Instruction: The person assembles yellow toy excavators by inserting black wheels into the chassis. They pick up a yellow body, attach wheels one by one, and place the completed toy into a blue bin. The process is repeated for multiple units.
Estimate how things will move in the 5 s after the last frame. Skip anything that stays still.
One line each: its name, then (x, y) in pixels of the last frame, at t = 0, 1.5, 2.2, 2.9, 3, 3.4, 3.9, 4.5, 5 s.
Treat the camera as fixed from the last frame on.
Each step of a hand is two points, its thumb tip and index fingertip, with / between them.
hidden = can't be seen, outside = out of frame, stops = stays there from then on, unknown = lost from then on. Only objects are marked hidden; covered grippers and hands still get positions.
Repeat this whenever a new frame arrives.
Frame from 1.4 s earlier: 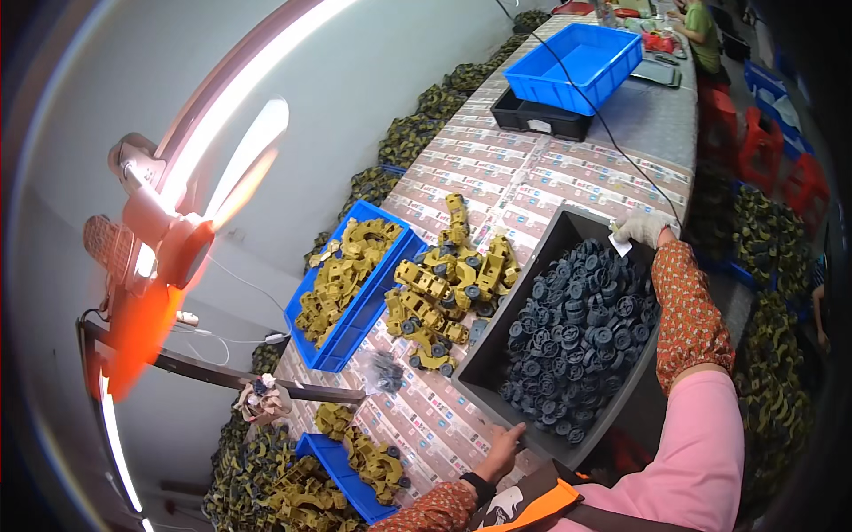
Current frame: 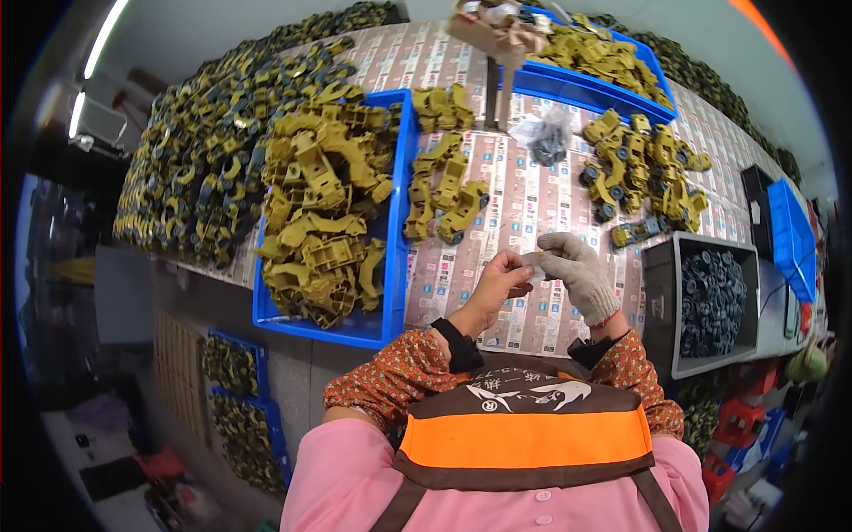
small white paper slip: (532, 263) (513, 244) (567, 292) (582, 297) (580, 296) (577, 293) (572, 290) (558, 282) (546, 272)
left hand: (529, 267)/(524, 266) (510, 243)/(508, 244) (555, 289)/(551, 280) (568, 295)/(562, 297) (567, 294)/(561, 296) (563, 292)/(558, 294) (558, 289)/(554, 291) (545, 282)/(540, 283) (531, 276)/(529, 277)
right hand: (546, 256)/(541, 243) (532, 234)/(528, 233) (587, 294)/(582, 297) (598, 305)/(591, 308) (596, 304)/(590, 307) (592, 302)/(588, 305) (589, 300)/(583, 304) (576, 290)/(567, 294) (561, 277)/(555, 283)

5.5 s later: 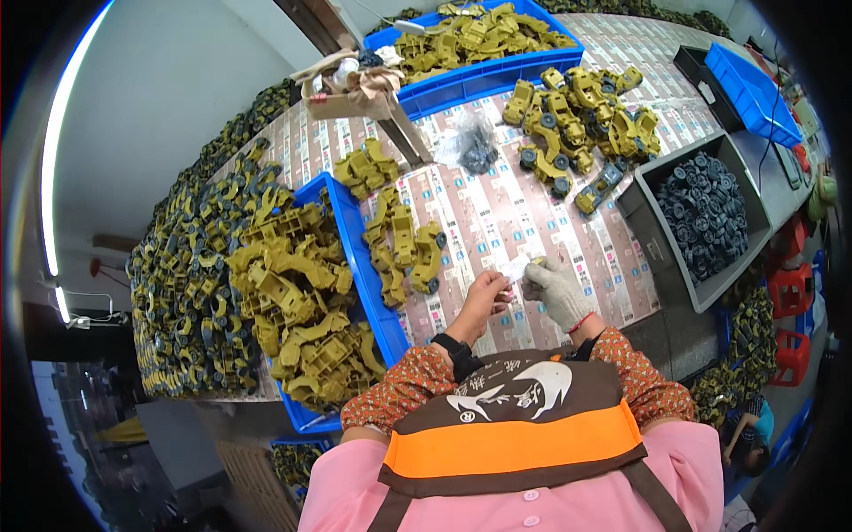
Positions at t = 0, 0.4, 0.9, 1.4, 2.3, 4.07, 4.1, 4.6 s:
small white paper slip: (515, 269) (527, 221) (489, 182) (447, 159) hidden hidden hidden hidden
clear plastic bag of gray parts: (473, 145) (473, 145) (473, 145) (473, 145) (492, 158) (473, 148) (473, 148) (450, 131)
left hand: (505, 279)/(505, 279) (489, 224)/(487, 217) (494, 172)/(479, 149) (498, 197)/(502, 181) (467, 174)/(457, 157) (478, 265)/(478, 251) (478, 268)/(477, 253) (473, 303)/(472, 286)
right hand: (528, 267)/(528, 271) (536, 215)/(537, 216) (499, 172)/(501, 175) (448, 152)/(457, 153) (460, 144)/(456, 137) (478, 118)/(474, 113) (478, 118)/(474, 114) (459, 99)/(455, 94)

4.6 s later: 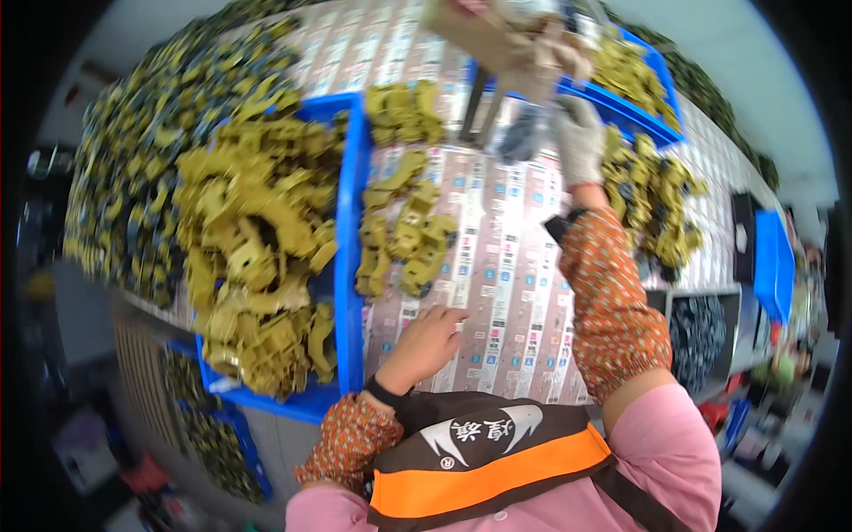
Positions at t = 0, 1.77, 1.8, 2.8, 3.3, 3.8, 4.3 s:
clear plastic bag of gray parts: (526, 133) (518, 148) stops
handful of black wheels: hidden hidden hidden (679, 344) (682, 325) (527, 294) (580, 297)
left hand: (458, 334)/(463, 314) (685, 350)/(660, 311) (684, 349)/(657, 310) (687, 333)/(659, 311) (684, 320)/(668, 294) (527, 279)/(507, 263) (522, 257)/(507, 242)
right hand: (558, 109)/(557, 100) (717, 342)/(716, 343) (717, 342)/(714, 343) (702, 335)/(704, 335) (697, 319)/(711, 310) (542, 285)/(558, 264) (712, 332)/(717, 317)

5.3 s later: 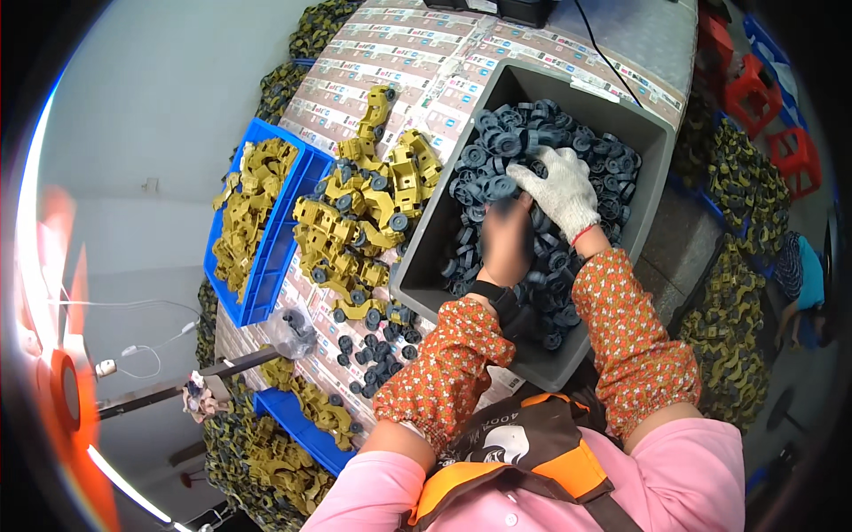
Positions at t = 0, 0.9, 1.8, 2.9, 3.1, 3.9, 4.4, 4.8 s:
handful of black wheels: (519, 189) (425, 297) (399, 377) hidden hidden hidden hidden hidden
handful of black wheels: hidden hidden hidden (521, 200) (518, 210) (410, 368) stops
left hand: (524, 193)/(501, 192) (432, 306)/(424, 276) (363, 365)/(351, 355) (502, 196)/(498, 197) (501, 200)/(501, 197) (374, 376)/(381, 362) (372, 410)/(368, 396) (379, 408)/(376, 397)
right hand: (512, 174)/(534, 156) (411, 291)/(425, 264) (502, 166)/(506, 135) (509, 181)/(518, 171) (513, 186)/(514, 180) (370, 366)/(377, 353) (424, 339)/(405, 318) (455, 326)/(448, 306)

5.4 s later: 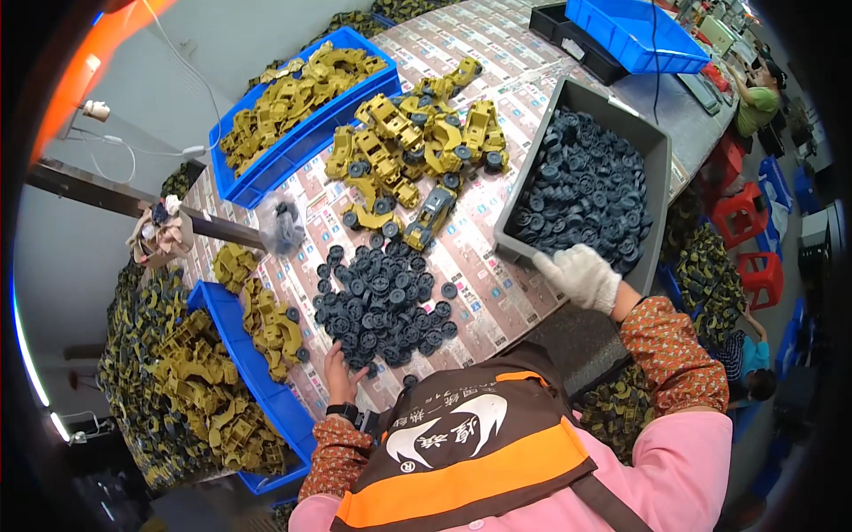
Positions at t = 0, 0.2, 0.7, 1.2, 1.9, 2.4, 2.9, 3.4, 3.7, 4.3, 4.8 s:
gray plastic bin of wheels: (586, 189) (587, 177) (591, 171) (599, 167) stops
bunch of yellow toy cars: (415, 144) (415, 144) (415, 144) (415, 144) (415, 144) (415, 144) (415, 144) (415, 144) (415, 144) (413, 135) (451, 108)
left hand: (340, 353)/(339, 342) (342, 353)/(341, 342) (345, 389)/(344, 378) (439, 435)/(442, 430) (476, 371)/(469, 363) (464, 382)/(458, 377) (452, 389)/(448, 385) (446, 384)/(442, 381) (426, 412)/(422, 407) (357, 431)/(356, 424) (349, 402)/(351, 393)
right hand: (554, 275)/(544, 258) (573, 262)/(559, 247) (600, 251)/(587, 229) (504, 297)/(492, 281) (520, 294)/(505, 279) (523, 291)/(508, 278) (520, 290)/(507, 278) (510, 279)/(503, 270) (408, 271)/(390, 264) (395, 199)/(385, 172) (458, 142)/(444, 124)

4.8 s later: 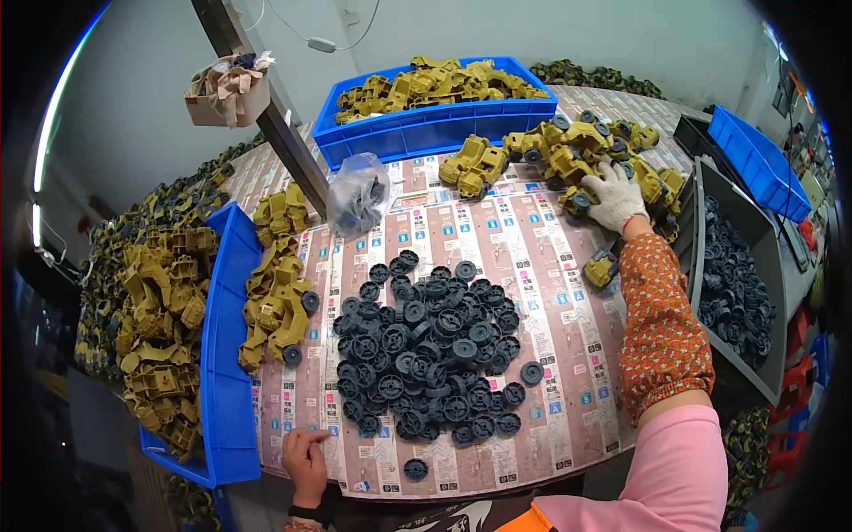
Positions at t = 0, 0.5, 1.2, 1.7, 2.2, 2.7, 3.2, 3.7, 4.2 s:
yellow toy car with gray top: (604, 267) (604, 267) (619, 238) (633, 240) stops
yellow toy chassis: (292, 323) (292, 323) (292, 323) (292, 323) (292, 323) (292, 323) (292, 323) (285, 315) (265, 409)
left hand: (316, 446)/(324, 437) (317, 442)/(325, 434) (320, 429)/(329, 424) (319, 428)/(326, 423) (322, 425)/(329, 421) (321, 421)/(327, 416) (302, 355)/(271, 340) (295, 336)/(267, 316) (213, 409)/(211, 376)
right hand: (597, 207)/(588, 183) (607, 198)/(597, 184) (586, 249)/(573, 230) (532, 280)/(526, 269) (547, 301)/(536, 279) (548, 319)/(535, 292) (544, 332)/(532, 299) (557, 344)/(550, 323) (539, 382)/(526, 363)

